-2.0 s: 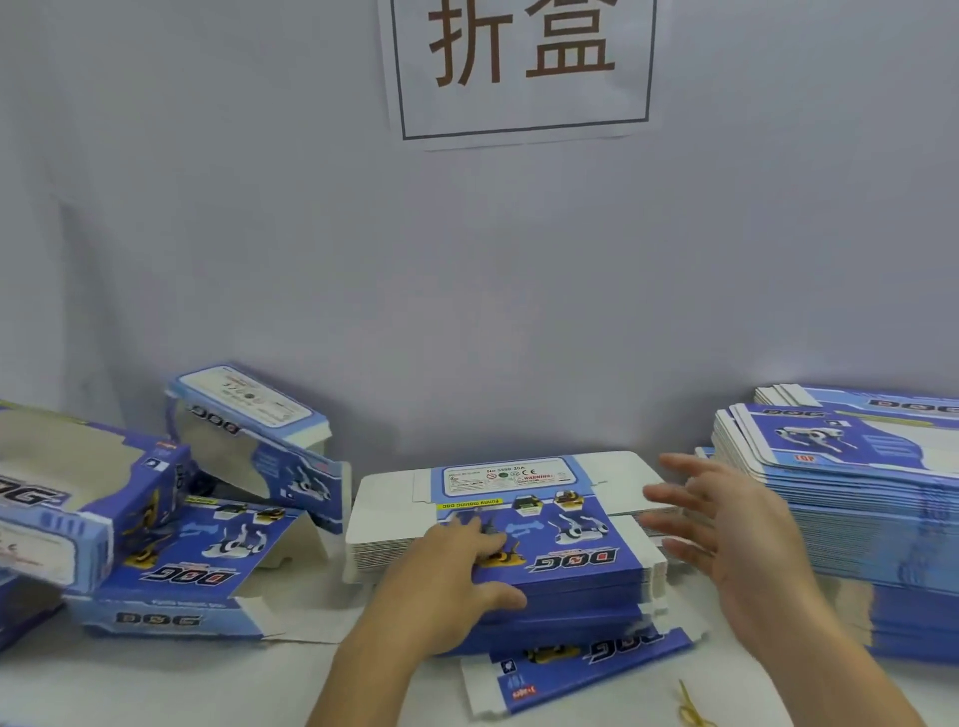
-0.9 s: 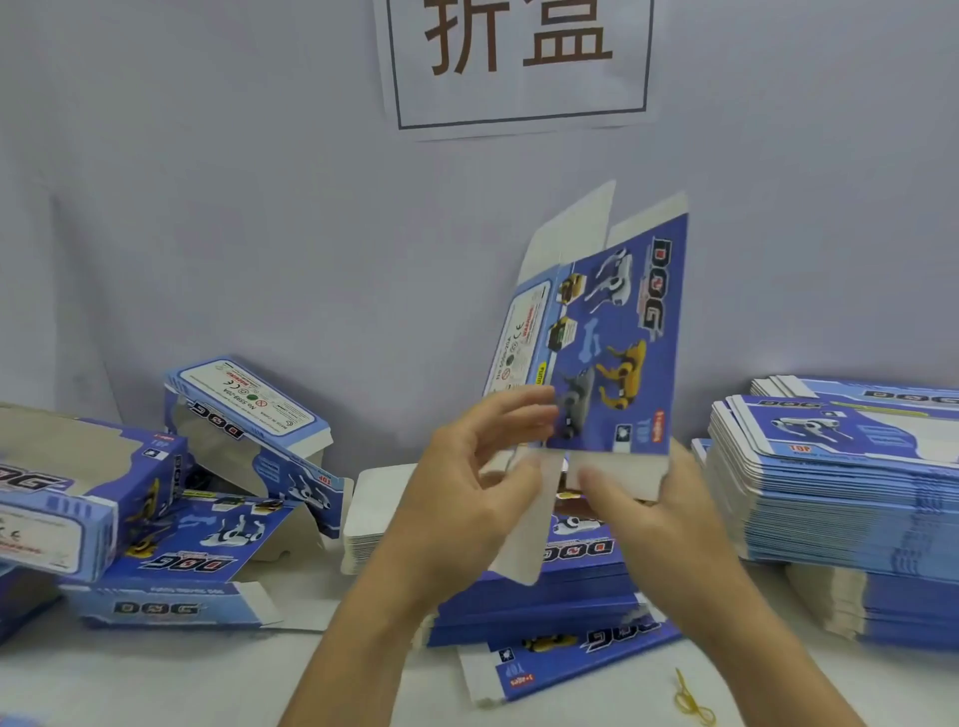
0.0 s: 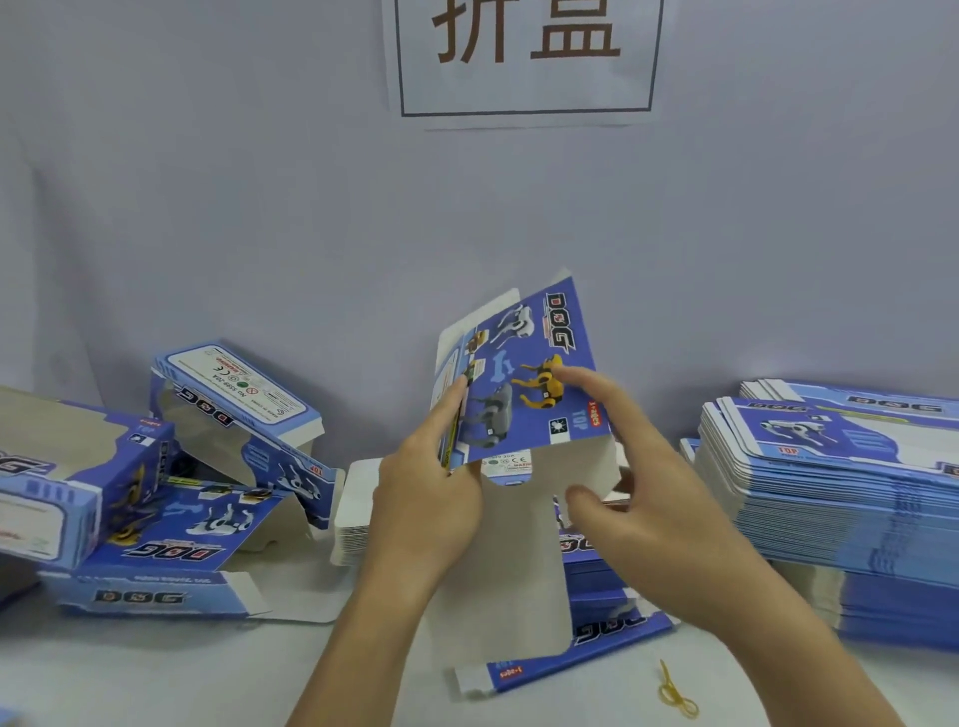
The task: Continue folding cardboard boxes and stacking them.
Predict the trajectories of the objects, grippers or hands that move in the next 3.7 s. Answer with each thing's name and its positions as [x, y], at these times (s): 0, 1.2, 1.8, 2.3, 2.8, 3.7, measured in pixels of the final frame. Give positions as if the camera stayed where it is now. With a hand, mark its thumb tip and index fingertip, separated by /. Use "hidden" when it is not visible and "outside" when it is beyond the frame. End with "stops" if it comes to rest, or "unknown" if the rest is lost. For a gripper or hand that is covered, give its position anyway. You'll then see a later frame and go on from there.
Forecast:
blue DOG toy cardboard box: [521, 412] [530, 448] [558, 474] [575, 501] [573, 507] [594, 545]
left hand: [472, 443]/[462, 371] [490, 378]/[443, 349] [552, 406]/[515, 361] [556, 402]/[478, 357] [537, 344]/[516, 280] [495, 367]/[503, 322]
right hand: [565, 491]/[539, 372] [540, 537]/[534, 424] [592, 413]/[642, 322] [629, 400]/[672, 314] [633, 386]/[696, 308] [649, 414]/[643, 381]

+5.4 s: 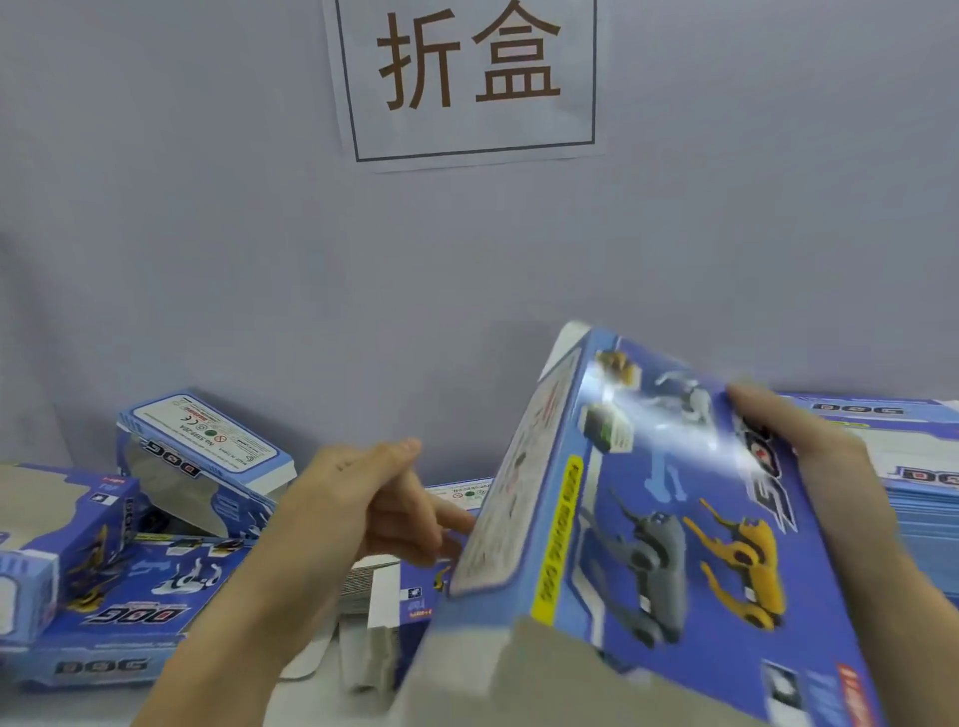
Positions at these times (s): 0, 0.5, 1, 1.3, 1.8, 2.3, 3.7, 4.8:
blue DOG toy cardboard box: [652, 532] [566, 631] [588, 637] [587, 622] [573, 536] [573, 547] [545, 568] [542, 572]
left hand: [418, 448]/[444, 533] [461, 487]/[461, 471] [482, 492]/[480, 477] [468, 480]/[467, 467] [431, 372]/[441, 353] [530, 446]/[493, 400] [461, 406]/[469, 405] [513, 464]/[512, 433]
right hand: [700, 379]/[704, 441] [570, 468]/[536, 470] [579, 501]/[552, 471] [590, 479]/[545, 462] [628, 424]/[618, 358] [633, 387]/[604, 414] [616, 410]/[579, 387] [624, 445]/[594, 446]

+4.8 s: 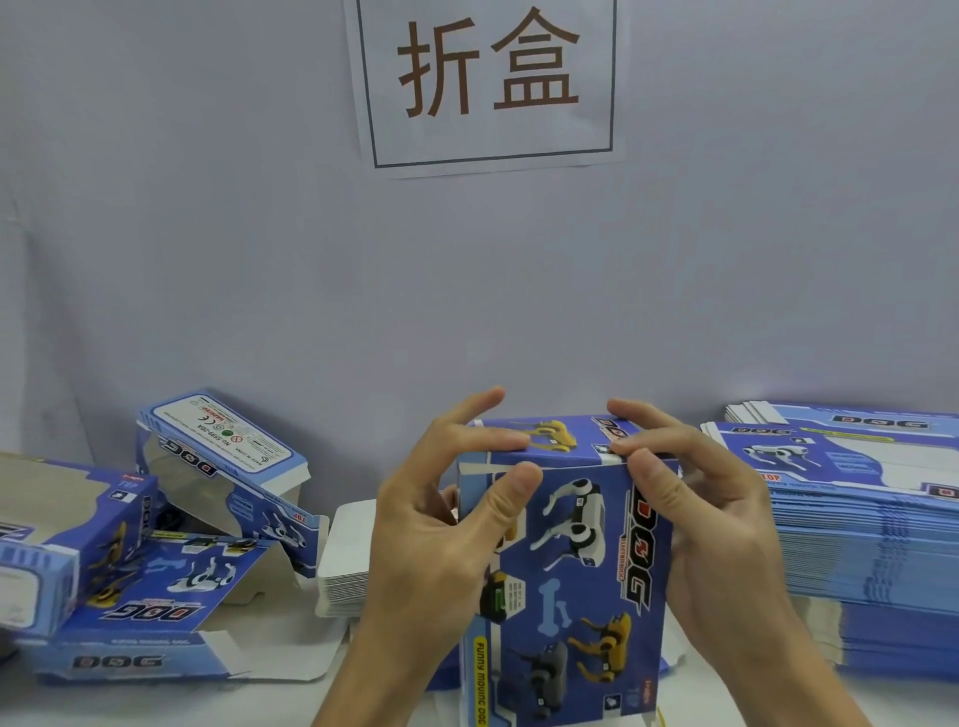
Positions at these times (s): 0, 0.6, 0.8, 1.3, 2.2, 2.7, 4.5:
blue DOG toy cardboard box: [559, 582] [559, 578] [495, 510] [477, 418] [508, 564] [535, 580] [517, 635]
left hand: [531, 472]/[529, 441] [550, 478]/[521, 419] [433, 416]/[398, 392] [386, 432]/[365, 464] [457, 437]/[427, 380] [490, 447]/[490, 424] [450, 451]/[464, 453]
right hand: [645, 456]/[612, 455] [627, 434]/[602, 419] [621, 418]/[629, 379] [575, 426]/[573, 459] [563, 482]/[578, 393] [605, 450]/[577, 399] [591, 494]/[567, 486]

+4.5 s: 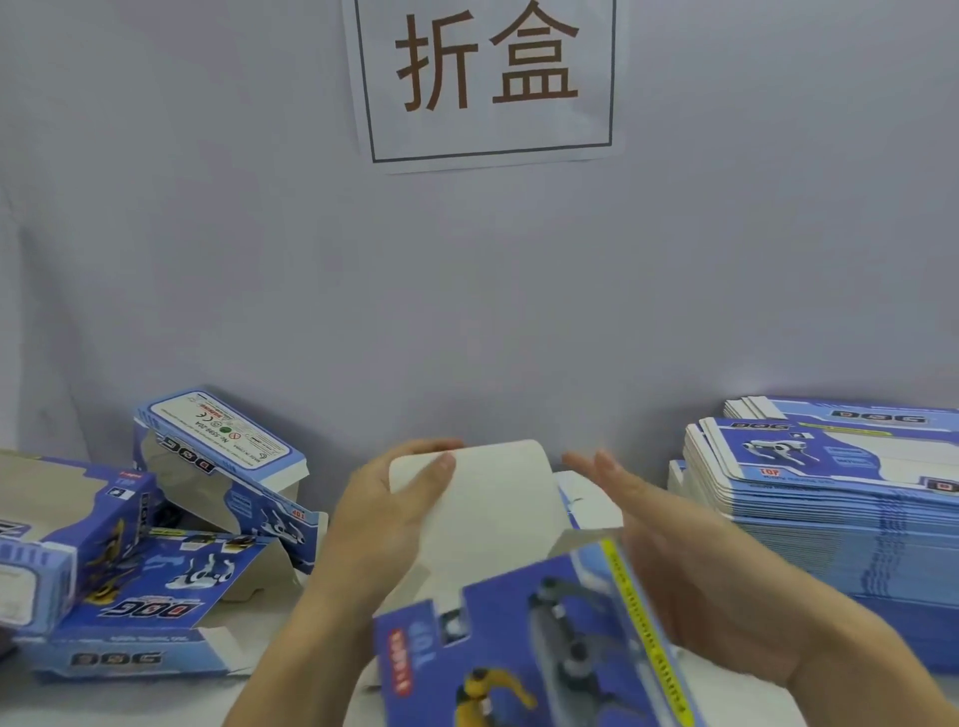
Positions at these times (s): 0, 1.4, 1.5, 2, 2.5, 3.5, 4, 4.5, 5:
blue DOG toy cardboard box: [517, 630] [602, 614] [609, 606] [33, 270] hidden hidden hidden hidden hidden
blue DOG toy cardboard box: [437, 522] [437, 522] [437, 522] [437, 522] [489, 548] [551, 428] [525, 448] [589, 474] [586, 474]
left hand: [450, 446]/[463, 448] [560, 533]/[579, 548] [557, 680]/[583, 587] [339, 455]/[301, 430] [491, 609]/[485, 544] [531, 522]/[535, 406] [485, 499]/[449, 410] [503, 521]/[484, 422] [495, 447]/[439, 367]
right hand: [591, 489]/[566, 481] [666, 465]/[679, 427] [701, 459]/[719, 420] [713, 489]/[705, 442] [633, 520]/[609, 505] [565, 535]/[539, 487] [545, 532]/[526, 463] [658, 426]/[627, 408] [574, 482]/[569, 437]

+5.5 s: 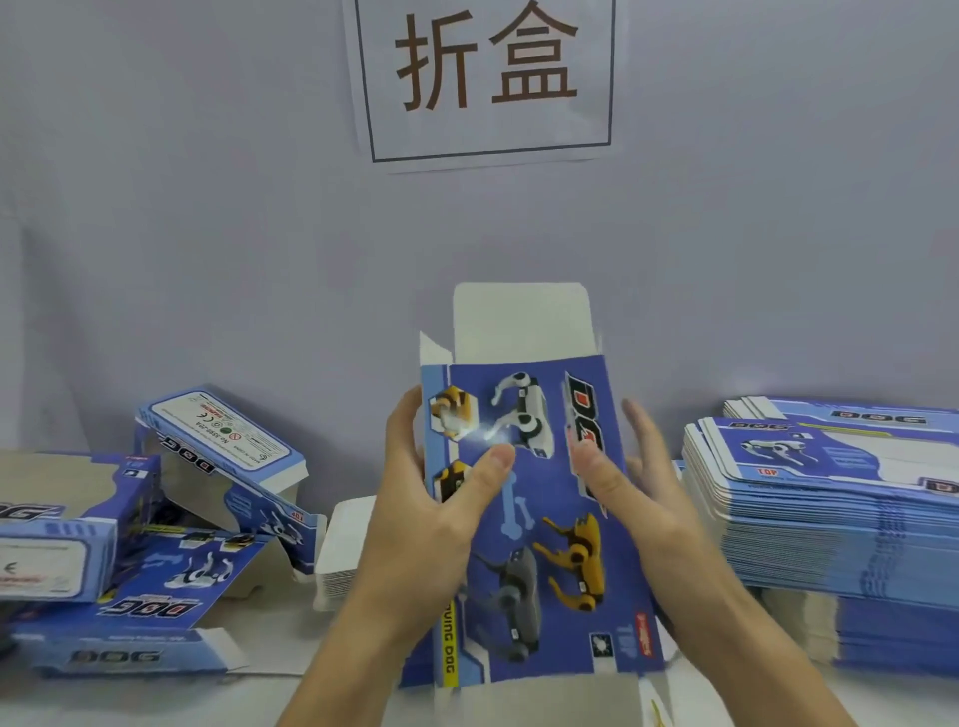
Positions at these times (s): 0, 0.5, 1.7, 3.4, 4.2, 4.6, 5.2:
blue DOG toy cardboard box: [532, 517] [538, 549] [547, 594] [649, 632] [627, 636] [624, 633] [578, 600]
left hand: [510, 454]/[456, 381] [501, 432]/[437, 367] [439, 422]/[468, 435] [543, 514]/[547, 505] [515, 502]/[515, 486] [516, 505]/[510, 481] [421, 452]/[409, 432]
right hand: [573, 445]/[621, 375] [582, 478]/[631, 353] [629, 438]/[592, 421] [599, 486]/[586, 508] [601, 515]/[580, 480] [598, 514]/[576, 475] [589, 463]/[566, 437]

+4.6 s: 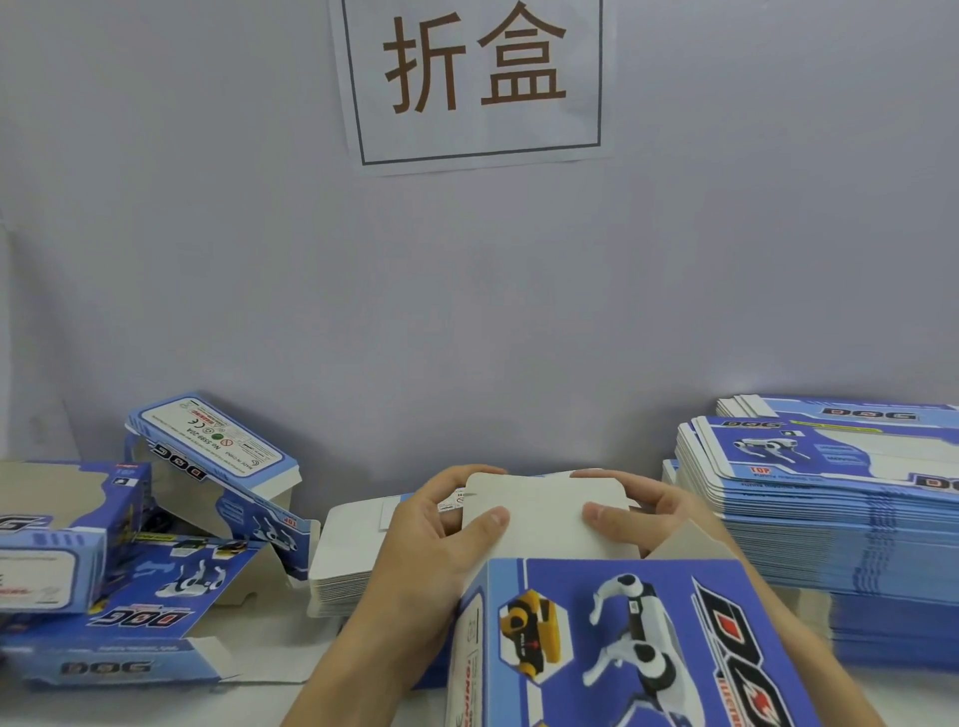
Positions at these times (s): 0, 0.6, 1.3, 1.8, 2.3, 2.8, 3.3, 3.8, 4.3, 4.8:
blue DOG toy cardboard box: [614, 637] [570, 604] [549, 555] [550, 564] [560, 603] [542, 586] stops
left hand: [508, 508]/[503, 484] [413, 456]/[401, 435] [459, 371]/[469, 337] [467, 406]/[481, 391] [460, 443]/[450, 370] [461, 431]/[468, 422] [457, 429]/[464, 404] [471, 438]/[485, 422] [463, 458]/[483, 429] [493, 465]/[494, 444]
right hand: [591, 515]/[568, 477] [581, 464]/[558, 439] [593, 431]/[653, 341] [661, 373]/[575, 391] [631, 440]/[612, 371] [612, 421]/[582, 417] [619, 426]/[582, 411] [603, 418]/[583, 412] [583, 430]/[570, 425] [601, 455]/[583, 462]

